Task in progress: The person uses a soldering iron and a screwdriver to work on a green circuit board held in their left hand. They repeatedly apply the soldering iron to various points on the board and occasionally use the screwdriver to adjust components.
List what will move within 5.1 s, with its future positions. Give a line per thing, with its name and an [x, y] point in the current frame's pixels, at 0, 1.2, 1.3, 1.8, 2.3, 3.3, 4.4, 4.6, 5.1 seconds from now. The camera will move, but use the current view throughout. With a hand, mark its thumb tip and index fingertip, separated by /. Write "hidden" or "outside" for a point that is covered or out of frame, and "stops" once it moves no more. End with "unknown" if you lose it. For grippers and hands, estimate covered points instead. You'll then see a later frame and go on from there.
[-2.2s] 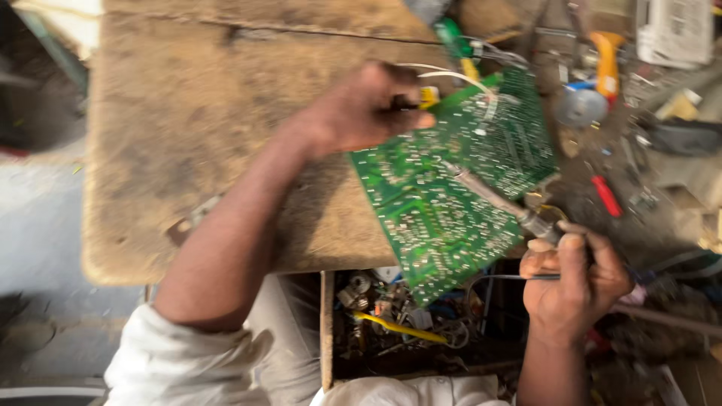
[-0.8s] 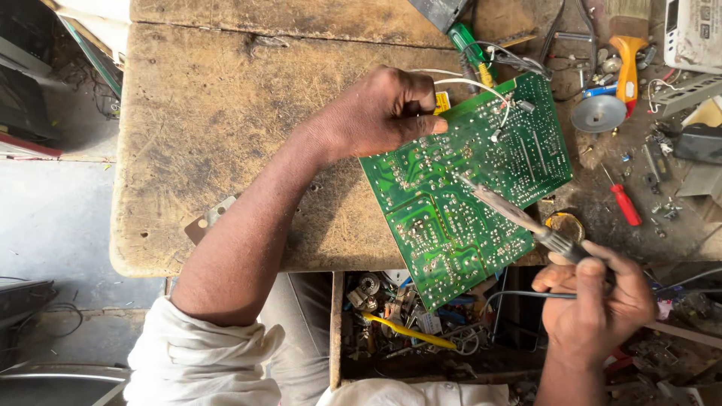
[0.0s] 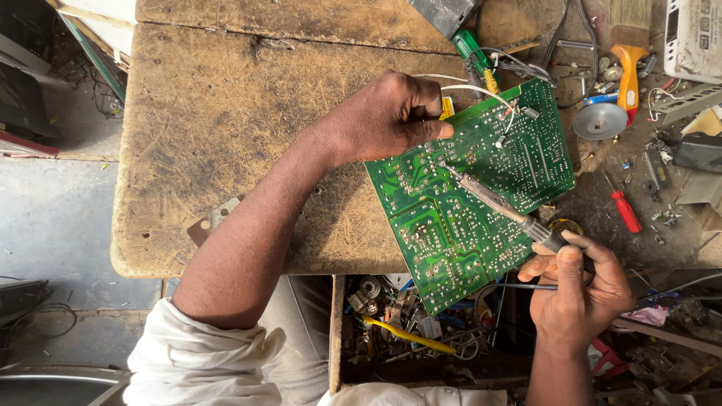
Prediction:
green circuit board: [472, 192] [459, 186] [460, 186] [458, 186] [456, 184] [453, 186] [475, 238] [480, 243] [458, 214]
soldering iron: [535, 230] [525, 223] [525, 223] [522, 221] [520, 220] [518, 218] hidden hidden [550, 284]
left hand: [449, 136]/[432, 129] [437, 131]/[417, 127] [437, 133]/[416, 127] [434, 132]/[410, 126] [434, 131]/[412, 123] [428, 131]/[409, 125] [440, 178]/[417, 172] [447, 182]/[425, 171] [435, 156]/[411, 148]
right hand: [567, 250]/[558, 243] [554, 243]/[550, 234] [553, 242]/[549, 233] [550, 240]/[545, 231] [549, 239]/[544, 230] [544, 235]/[542, 226] outside outside [593, 305]/[586, 298]

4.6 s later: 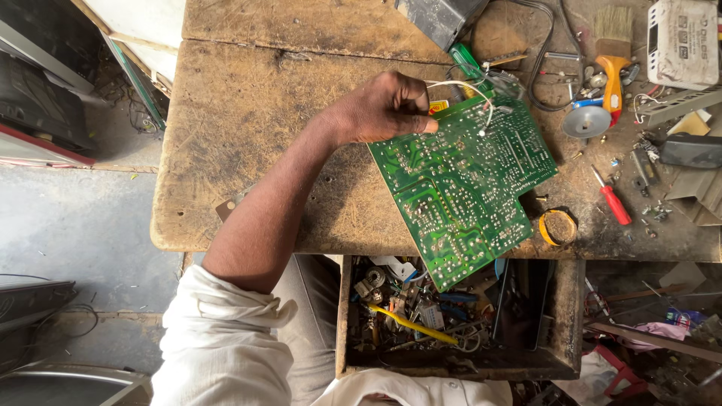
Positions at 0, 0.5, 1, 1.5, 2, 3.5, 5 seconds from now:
green circuit board: [463, 182] [444, 156] [433, 136] stops
soldering iron: hidden [522, 217] [478, 176] [472, 175] [475, 177] [478, 187] [478, 185]
left hand: [435, 131]/[419, 126] [425, 110]/[408, 107] [416, 96]/[398, 93] stops
right hand: outside/[717, 327] [555, 228]/[550, 224] [501, 181]/[498, 177] [494, 184]/[493, 179] [496, 188]/[495, 184] [501, 193]/[498, 192] [501, 191]/[497, 190]

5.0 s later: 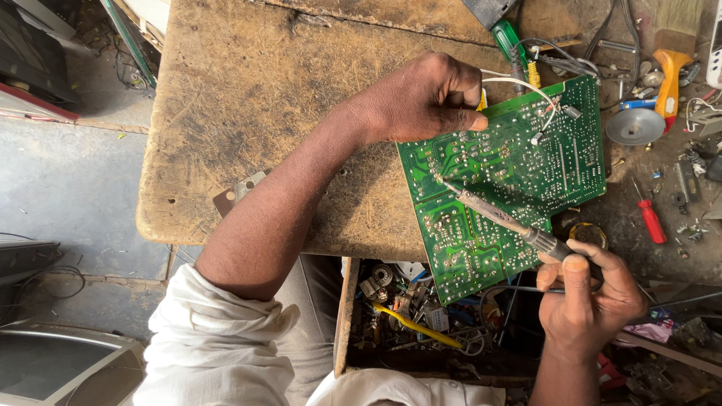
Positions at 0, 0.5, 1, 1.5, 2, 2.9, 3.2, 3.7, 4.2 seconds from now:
soldering iron: [541, 240] [541, 239] [549, 240] [542, 239] [539, 238] [544, 237] [550, 235] [550, 235] [601, 237]
right hand: [574, 255]/[566, 251] [573, 255]/[564, 251] [583, 258]/[573, 253] [577, 255]/[570, 250] [573, 255]/[567, 250] [579, 256]/[570, 250] [582, 251]/[573, 245] [582, 252]/[573, 246] [629, 261]/[636, 261]

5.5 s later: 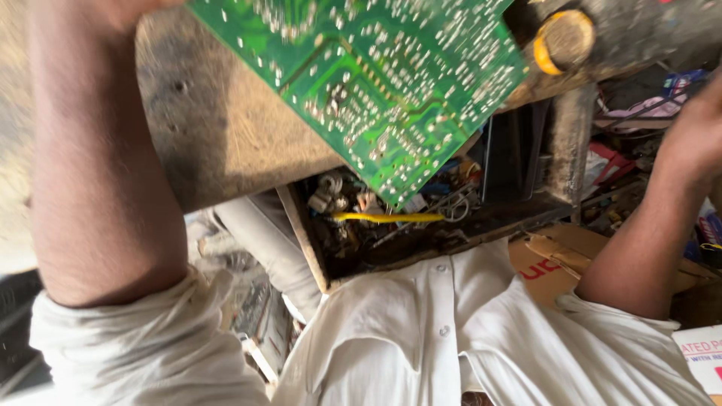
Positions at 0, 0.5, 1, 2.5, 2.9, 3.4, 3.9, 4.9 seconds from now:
yellow toothbrush: [387, 218] [378, 215] [410, 237] [362, 43] [331, 88] [326, 91] [322, 93] [389, 115]
right hand: [711, 83]/[698, 73] [406, 221]/[405, 203] [419, 225]/[414, 211] [411, 74]/[382, 58] [395, 81]/[371, 57] [385, 83]/[355, 55] [389, 85]/[347, 54] [433, 119]/[408, 92]

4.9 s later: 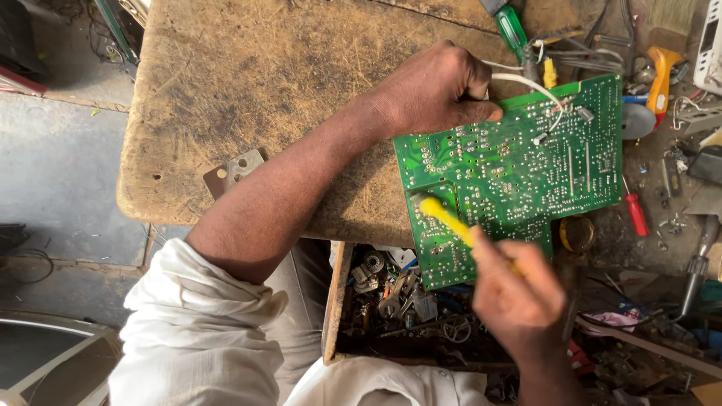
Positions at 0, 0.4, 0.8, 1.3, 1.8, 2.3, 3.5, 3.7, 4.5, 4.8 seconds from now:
green circuit board: [508, 174] [500, 184] [498, 194] [489, 202] [477, 198] [499, 185] [493, 185] [492, 189] [498, 189] [499, 189]
yellow toothbrush: [467, 233] [515, 232] [536, 280] [543, 326] [423, 334] stops
small red screwdriver: [634, 209] [634, 209] [634, 209] [634, 209] [634, 209] [629, 220] [619, 270] [611, 264] [618, 270] [621, 294]
left hand: [491, 119]/[459, 107] [487, 117]/[453, 111] [479, 119]/[452, 112] [480, 143]/[469, 117] [475, 145]/[453, 126] [486, 128]/[472, 131] [480, 127]/[468, 134] [480, 128]/[474, 132] [487, 126]/[479, 127] [490, 125]/[481, 128]
right hand: [497, 248]/[493, 225] [530, 262]/[535, 242] [506, 296]/[550, 269] [540, 332]/[542, 321] [572, 297]/[585, 290] [629, 247]/[638, 243] [600, 264]/[624, 263] [596, 259]/[618, 259] [606, 262]/[626, 269] [600, 279]/[630, 285]

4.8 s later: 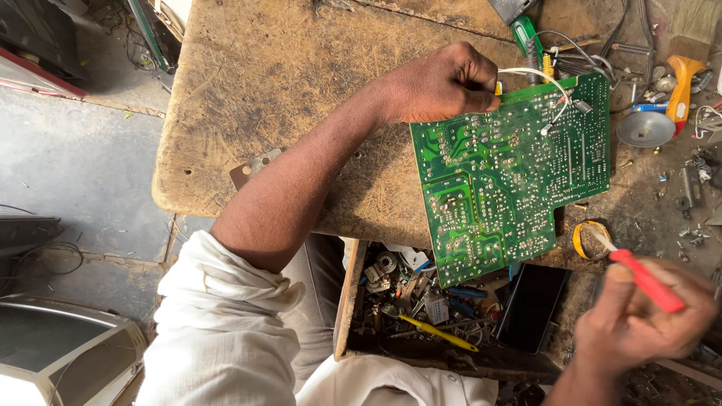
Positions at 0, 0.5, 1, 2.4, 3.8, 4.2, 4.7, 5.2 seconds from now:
green circuit board: [510, 171] [508, 166] [508, 161] [510, 157] [503, 134] [520, 160] stops
small red screwdriver: [641, 276] [478, 212] [461, 200] [459, 196] [482, 186] [476, 202] [467, 195] [462, 194]
left hand: [499, 106]/[491, 111] [496, 103]/[494, 104] [496, 101]/[491, 103] [499, 97]/[482, 102] [523, 84]/[525, 78] [506, 99]/[481, 101] stops
right hand: [618, 263]/[651, 268] [470, 215]/[486, 202] [453, 203]/[467, 192] [454, 199]/[465, 188] [459, 161]/[457, 154] [475, 203]/[481, 190] [466, 202]/[471, 188] [462, 197]/[468, 181]

